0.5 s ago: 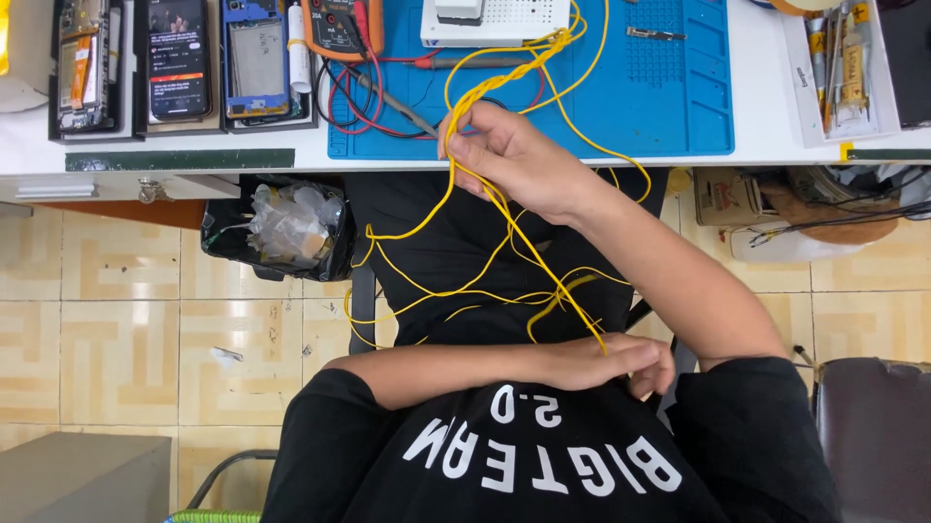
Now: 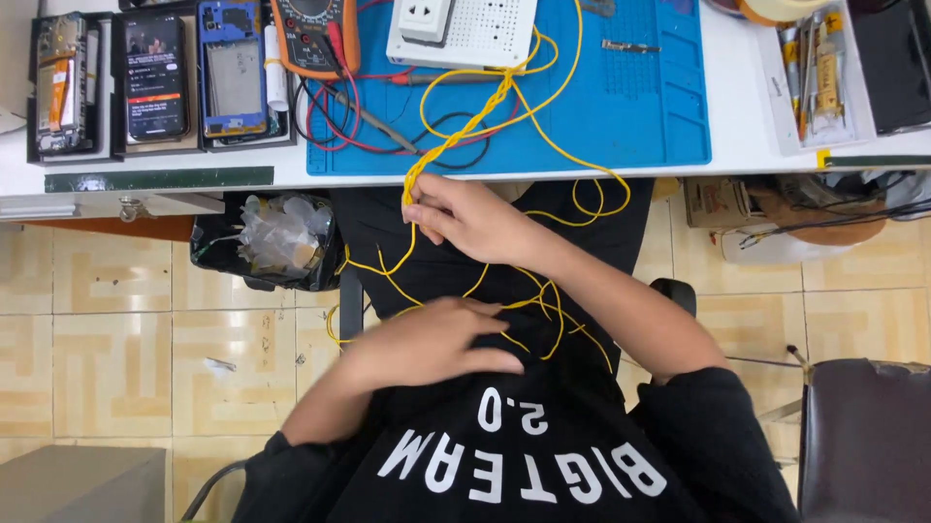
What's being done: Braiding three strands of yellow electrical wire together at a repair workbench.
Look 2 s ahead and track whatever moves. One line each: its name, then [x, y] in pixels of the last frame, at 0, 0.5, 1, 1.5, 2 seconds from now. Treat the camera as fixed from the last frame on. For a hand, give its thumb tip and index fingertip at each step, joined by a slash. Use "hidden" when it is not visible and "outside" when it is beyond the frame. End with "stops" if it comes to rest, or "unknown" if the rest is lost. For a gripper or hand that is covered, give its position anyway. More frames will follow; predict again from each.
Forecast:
bunch of yellow wires: [412, 186] [424, 193] [433, 191] [431, 204] [418, 204]
left hand: [520, 378]/[504, 329] [468, 272]/[447, 232] [455, 234]/[462, 224] [450, 252]/[468, 243] [448, 243]/[440, 247]
right hand: [409, 207]/[410, 214] [417, 196]/[415, 218] [421, 190]/[420, 205] [425, 191]/[422, 204] [420, 217]/[415, 200]

